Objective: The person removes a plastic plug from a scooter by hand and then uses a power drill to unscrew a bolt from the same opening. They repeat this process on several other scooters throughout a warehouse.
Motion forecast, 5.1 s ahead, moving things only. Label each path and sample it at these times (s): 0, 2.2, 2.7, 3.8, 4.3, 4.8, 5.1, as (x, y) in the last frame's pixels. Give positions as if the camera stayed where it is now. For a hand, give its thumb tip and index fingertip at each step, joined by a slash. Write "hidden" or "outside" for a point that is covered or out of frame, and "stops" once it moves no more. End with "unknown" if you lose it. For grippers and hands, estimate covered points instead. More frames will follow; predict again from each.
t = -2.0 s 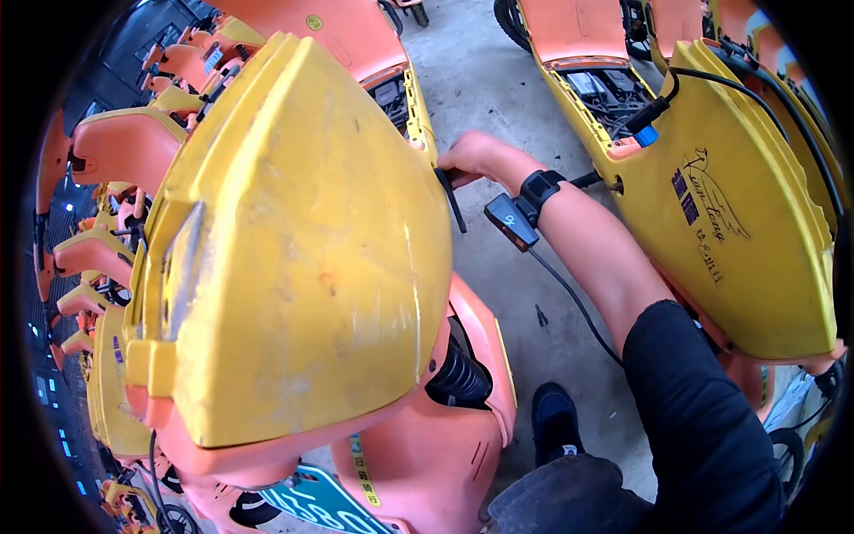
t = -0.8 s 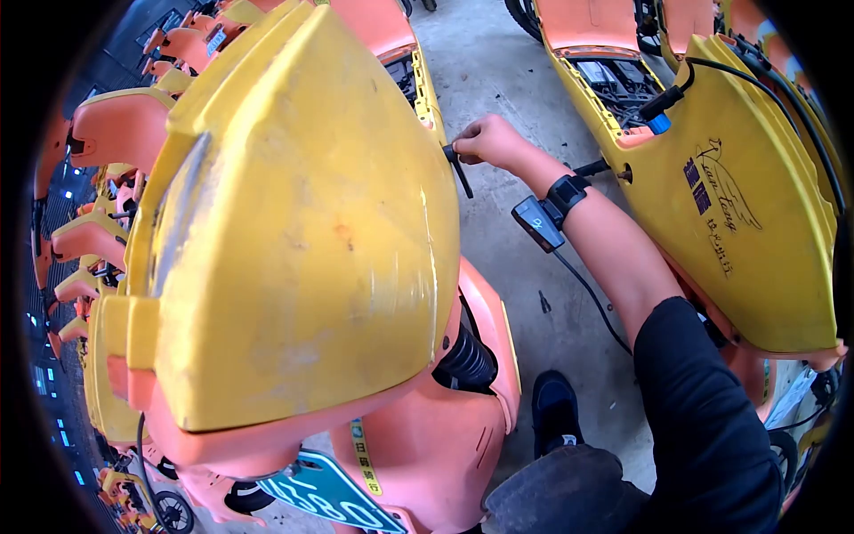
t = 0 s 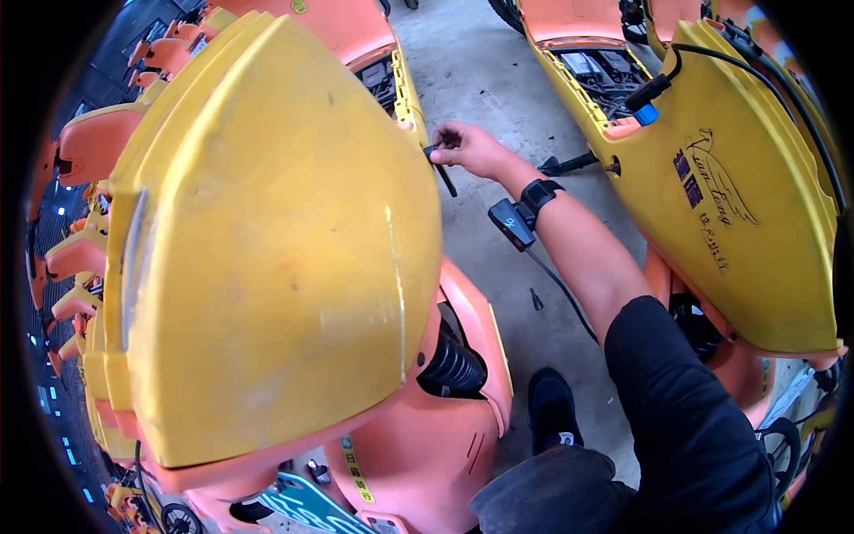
yellow and black cordless drill: hidden hidden (349, 494) (348, 515) (349, 522) (354, 521) (358, 522)
left hand: (335, 461)/(311, 458) (341, 476)/(320, 469) (333, 482)/(313, 477) (347, 515)/(330, 509) (352, 525)/(335, 517) (357, 526)/(341, 518) (363, 524)/(347, 517)
right hand: (430, 154)/(433, 143) (529, 292)/(543, 290) (552, 332)/(581, 310) (321, 504)/(321, 491) (338, 508)/(341, 498) (334, 511)/(336, 498) (339, 508)/(354, 503)

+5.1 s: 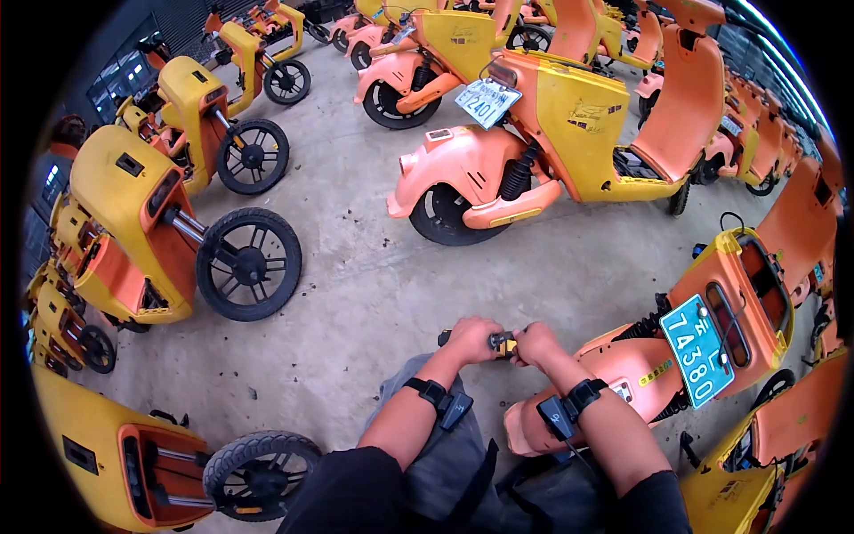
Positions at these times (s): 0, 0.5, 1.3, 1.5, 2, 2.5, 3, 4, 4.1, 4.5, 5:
yellow and black cordless drill: (495, 343) (485, 348) (469, 338) (497, 330) (512, 326) (513, 321) (513, 325) (540, 336) stops
left hand: (494, 349)/(499, 333) (487, 351)/(495, 336) (524, 323)/(519, 317) (551, 319)/(540, 317) (563, 314)/(552, 313) stops
right hand: (515, 328)/(516, 340) (501, 327)/(504, 348) (509, 357)/(518, 339) (703, 449)/(696, 415) (741, 409)/(747, 406) (730, 386)/(733, 383) (724, 386)/(726, 384) (719, 388)/(721, 386) stops

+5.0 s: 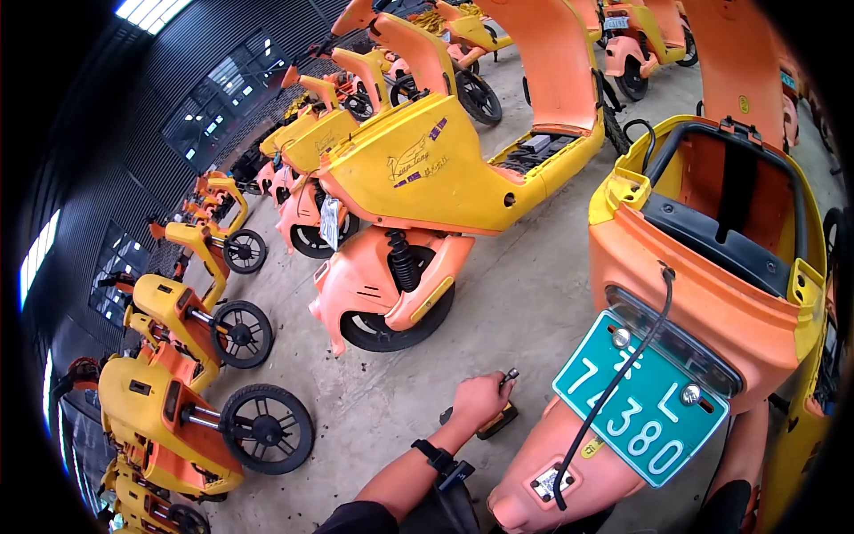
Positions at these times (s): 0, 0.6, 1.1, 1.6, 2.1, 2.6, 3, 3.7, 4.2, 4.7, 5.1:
left hand: (512, 380)/(500, 382) (512, 380)/(497, 385) (511, 381)/(497, 383) (508, 384)/(498, 379) (514, 390)/(502, 376) (492, 379)/(489, 366) (514, 386)/(505, 369) (488, 378)/(490, 369) (501, 386)/(502, 376) (519, 389)/(505, 379) (503, 390)/(487, 387)
right hand: (764, 331)/(766, 326) (761, 326)/(762, 322) (759, 307)/(759, 304) (766, 290)/(762, 300) (769, 290)/(763, 300) (769, 295)/(762, 307) (768, 297)/(762, 307) (766, 287)/(759, 298) (769, 306)/(759, 317) (758, 368)/(747, 374) (809, 384)/(792, 399)

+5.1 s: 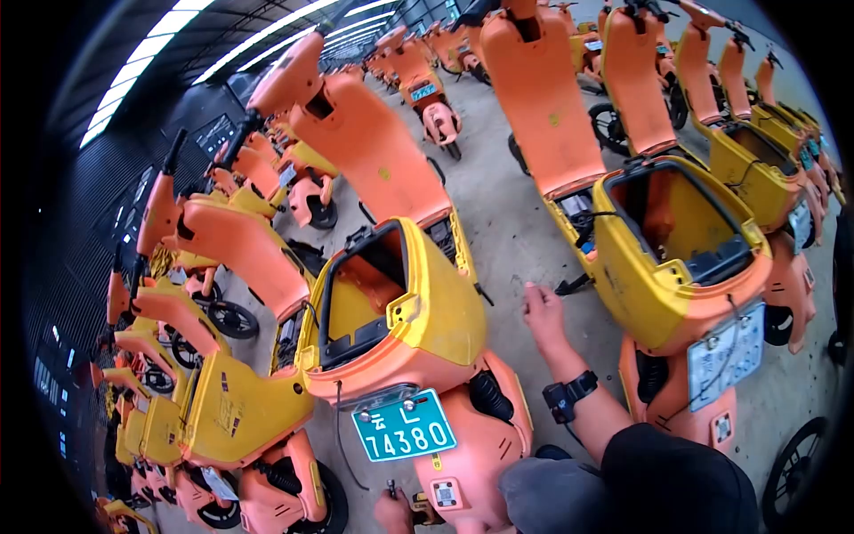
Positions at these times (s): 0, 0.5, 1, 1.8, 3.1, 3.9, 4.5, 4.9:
yellow and black cordless drill: (419, 509) (404, 508) outside (521, 327) (523, 277) (520, 267) stops
left hand: (399, 486)/(393, 494) (376, 529)/(369, 532) unknown
right hand: (529, 283)/(528, 304) (517, 397)/(529, 399) outside (469, 283)/(529, 240) (519, 295)/(538, 282) (517, 288)/(539, 274) stops

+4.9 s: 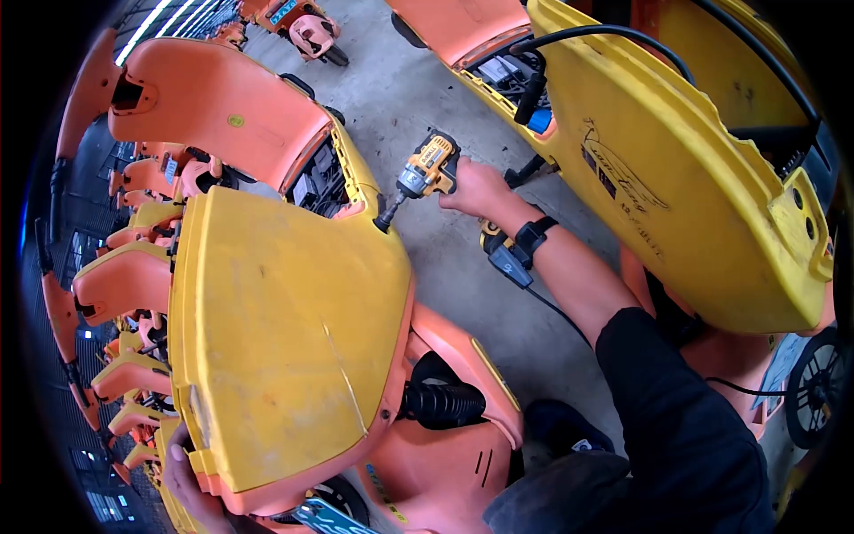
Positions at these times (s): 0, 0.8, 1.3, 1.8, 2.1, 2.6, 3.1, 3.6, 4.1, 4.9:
yellow and black cordless drill: (435, 171) (437, 173) (455, 202) (485, 236) (481, 280) hidden hidden hidden hidden hidden
right hand: (446, 198)/(466, 171) (445, 199)/(467, 174) (441, 224)/(465, 211) (468, 259)/(480, 251) (464, 313)/(480, 299) unknown

